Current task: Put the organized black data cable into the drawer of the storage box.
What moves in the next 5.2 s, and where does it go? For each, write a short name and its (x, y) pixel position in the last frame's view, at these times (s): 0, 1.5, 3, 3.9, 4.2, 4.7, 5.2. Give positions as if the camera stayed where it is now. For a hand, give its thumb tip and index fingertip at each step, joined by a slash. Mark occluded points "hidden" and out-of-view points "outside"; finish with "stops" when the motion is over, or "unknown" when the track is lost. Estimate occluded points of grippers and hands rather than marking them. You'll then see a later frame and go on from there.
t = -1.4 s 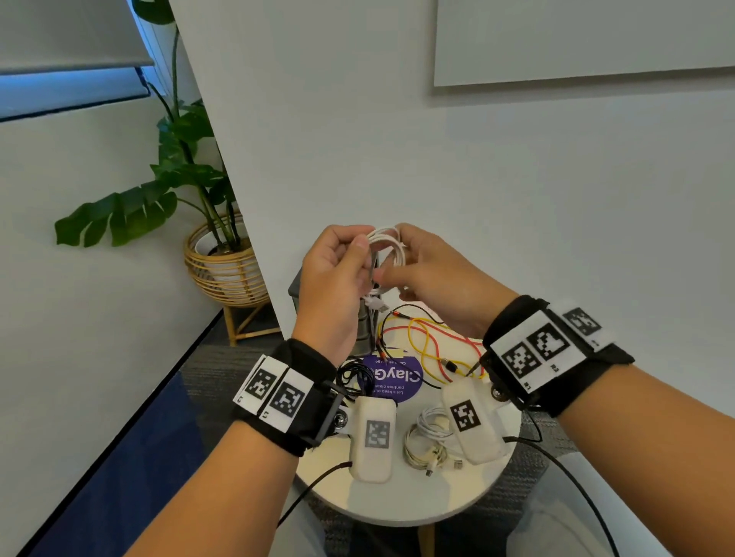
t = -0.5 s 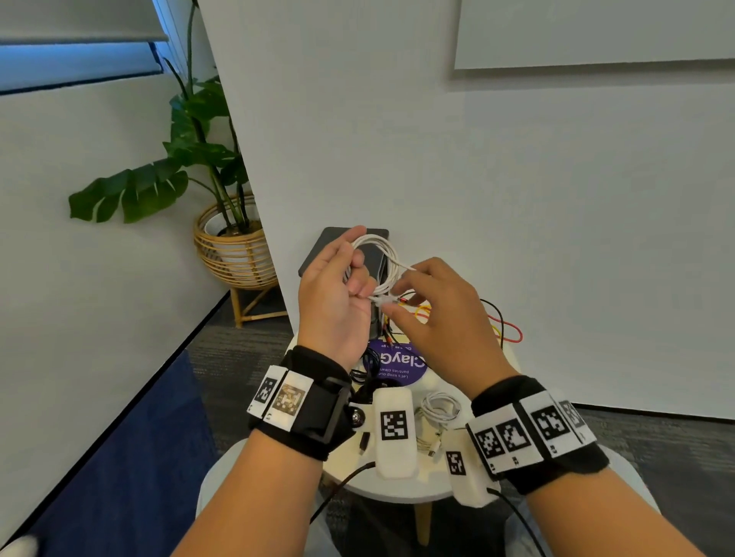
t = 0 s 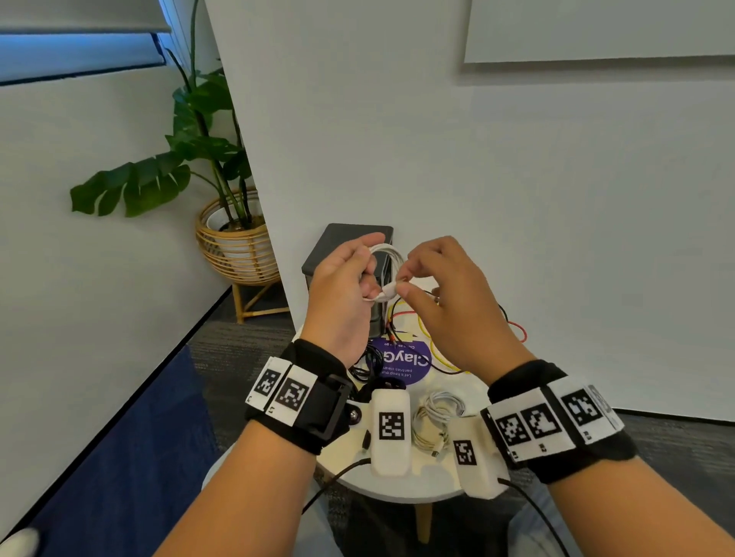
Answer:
white coiled cable: (385, 272) (395, 256) (408, 360) (409, 366) stops
black data cable: (503, 312) (503, 312) (503, 312) (484, 248) (487, 187) (513, 114) (504, 165)
left hand: (362, 253)/(383, 239) (386, 249)/(405, 219) (391, 342)/(400, 333) (444, 290)/(445, 255) (425, 248)/(429, 262) (393, 229)/(403, 251) (406, 120)/(435, 144)
right hand: (399, 285)/(399, 282) (420, 286)/(407, 300) (419, 355)/(422, 349) (467, 264)/(461, 276) (464, 192)/(454, 211) (532, 84)/(509, 99) (488, 176)/(472, 168)

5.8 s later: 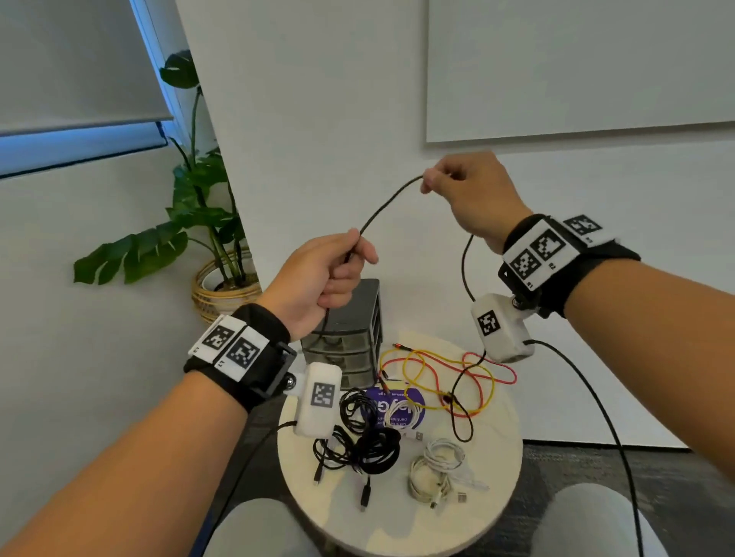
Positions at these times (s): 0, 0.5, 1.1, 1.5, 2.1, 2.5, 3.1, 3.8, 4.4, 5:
black data cable: (402, 189) (344, 308) (348, 244) (333, 277) (340, 256) (349, 244) (367, 249) (352, 265) (357, 307) (368, 328)
left hand: (353, 231)/(371, 258) (314, 232)/(342, 234) (344, 230)/(397, 249) (333, 237)/(359, 238) (344, 228)/(368, 235) (345, 225)/(388, 250) (347, 222)/(376, 225) (342, 252)/(380, 261) (355, 279)/(392, 307) (358, 299)/(366, 306)
right hand: (430, 170)/(425, 191) (362, 330)/(378, 350) (378, 232)/(396, 256) (357, 272)/(379, 295) (367, 272)/(386, 300) (384, 243)/(390, 264) (377, 300)/(381, 316) (384, 295)/(366, 284) (358, 280)/(356, 275) (393, 314)/(391, 337)

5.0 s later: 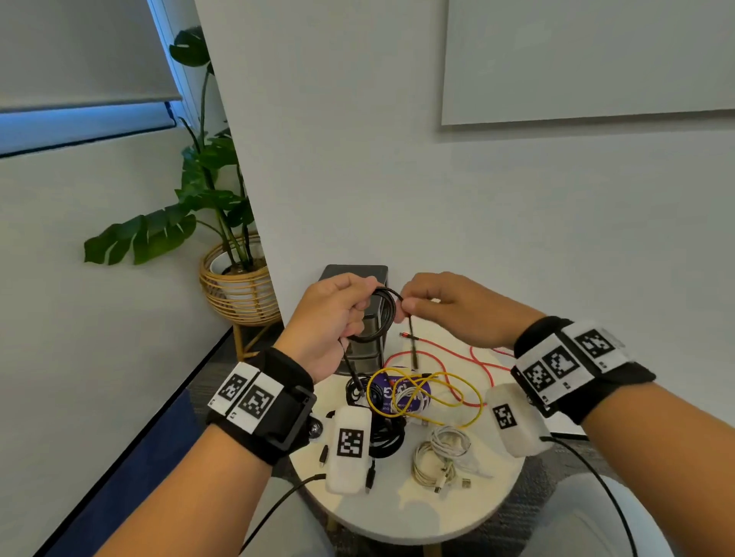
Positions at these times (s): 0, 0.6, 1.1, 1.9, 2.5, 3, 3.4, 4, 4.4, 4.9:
black data cable: (378, 314) (386, 303) (390, 313) (387, 327) (389, 324) (402, 313) (400, 308) (407, 305) (407, 315) (401, 318)
left hand: (369, 284)/(377, 291) (374, 273)/(381, 283) (382, 284)/(390, 290) (377, 295)/(384, 302) (377, 306)/(394, 296) (376, 313)/(369, 336) (362, 275)/(364, 275) (383, 282)/(383, 285) (404, 312)/(415, 269) (390, 285)/(415, 289)
right hand: (404, 299)/(401, 323) (396, 275)/(386, 286) (399, 287)/(392, 292) (390, 354)/(388, 328) (401, 312)/(404, 298) (417, 301)/(410, 299) (414, 298)/(406, 297) (422, 297)/(417, 294) (420, 305)/(421, 282) (410, 341)/(398, 343)

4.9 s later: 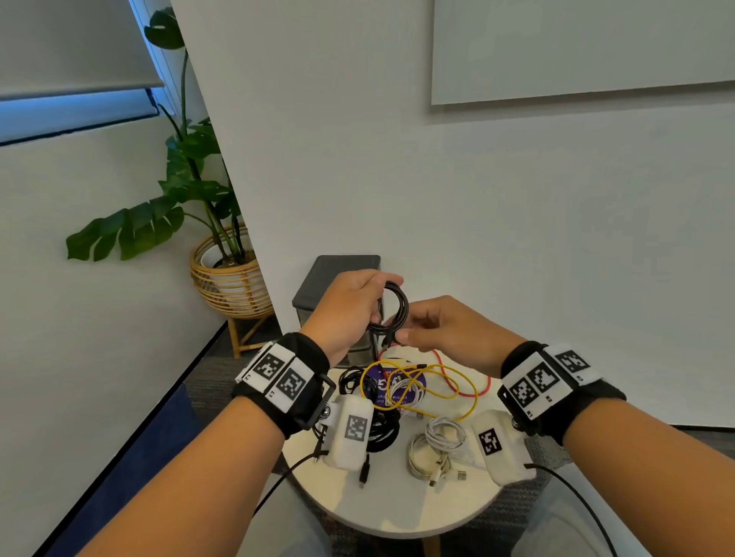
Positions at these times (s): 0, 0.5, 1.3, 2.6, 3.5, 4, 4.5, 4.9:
black data cable: (390, 310) (381, 308) (386, 306) (326, 383) hidden hidden hidden hidden
yellow cable: (413, 387) (413, 387) (413, 387) (401, 357) (457, 169) (424, 282) (405, 220) (419, 233)
left hand: (378, 276)/(405, 280) (371, 277)/(394, 278) (374, 312)/(382, 303) (321, 333)/(326, 342) (363, 259)/(367, 296) (355, 219)/(376, 250) (365, 259)/(374, 296) (359, 254)/(384, 276)
right hand: (400, 334)/(388, 336) (403, 307)/(391, 305) (400, 304)/(400, 315) (411, 333)/(413, 344) (513, 107)/(499, 125) (457, 260)/(430, 233) (417, 202)/(420, 221) (448, 221)/(453, 248)

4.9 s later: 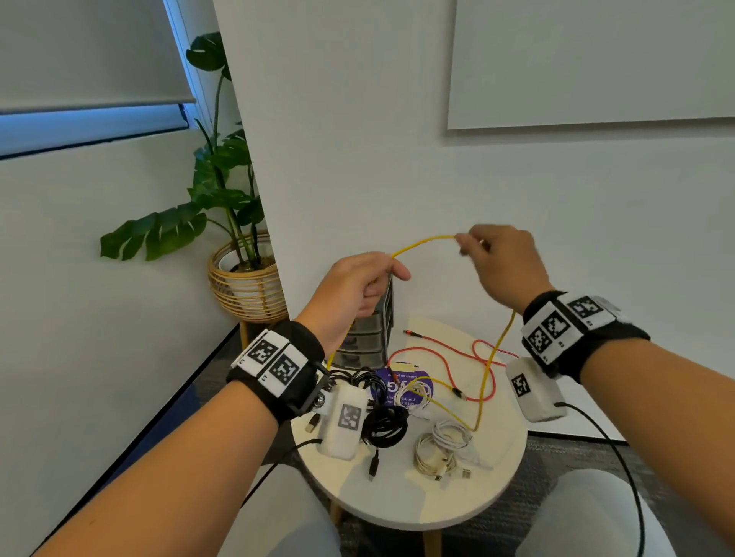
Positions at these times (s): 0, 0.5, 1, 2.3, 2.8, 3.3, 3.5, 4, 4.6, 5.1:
yellow cable: (439, 238) (443, 226) (416, 281) (398, 242) (399, 255) (375, 265) (398, 262) (381, 265) (404, 308) (401, 309)
left hand: (382, 257)/(404, 277) (396, 288)/(423, 287) (381, 236)/(408, 256) (373, 213)/(405, 212) (391, 234)/(415, 256) (375, 228)/(394, 232) (392, 255)/(410, 280) (383, 237)/(400, 237) (401, 279)/(416, 299) (392, 281)/(410, 288)
right hand: (462, 232)/(465, 257) (480, 217)/(469, 229) (434, 310)/(438, 331) (425, 248)/(436, 275) (418, 227)/(437, 245) (383, 315)/(376, 331) (409, 265)/(419, 283) (400, 312)/(412, 327) (405, 287)/(431, 304) (428, 293)/(428, 301)

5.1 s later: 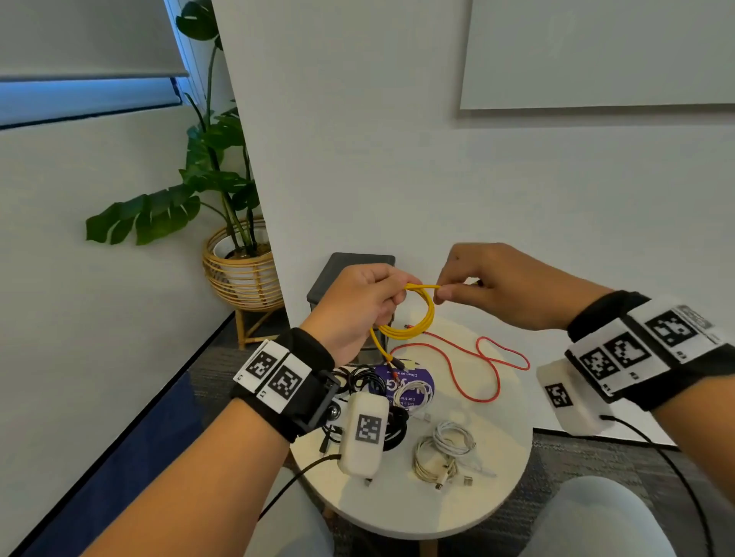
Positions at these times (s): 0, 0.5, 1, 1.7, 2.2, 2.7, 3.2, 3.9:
yellow cable: (407, 312) (404, 307) (404, 311) (391, 293) (404, 299) (400, 308) (392, 311) (401, 325)
left hand: (396, 278)/(415, 286) (394, 274)/(403, 287) (409, 280)/(414, 288) (390, 268)/(391, 264) (405, 276)/(421, 274) (395, 275)/(404, 265) (390, 273)/(400, 265) (406, 288)/(412, 283)
right hand: (436, 293)/(435, 301) (423, 283)/(409, 291) (410, 320)/(415, 290) (385, 298)/(415, 315) (399, 314)/(414, 332) (397, 322)/(402, 293) (408, 328)/(404, 270) (414, 339)/(410, 328)

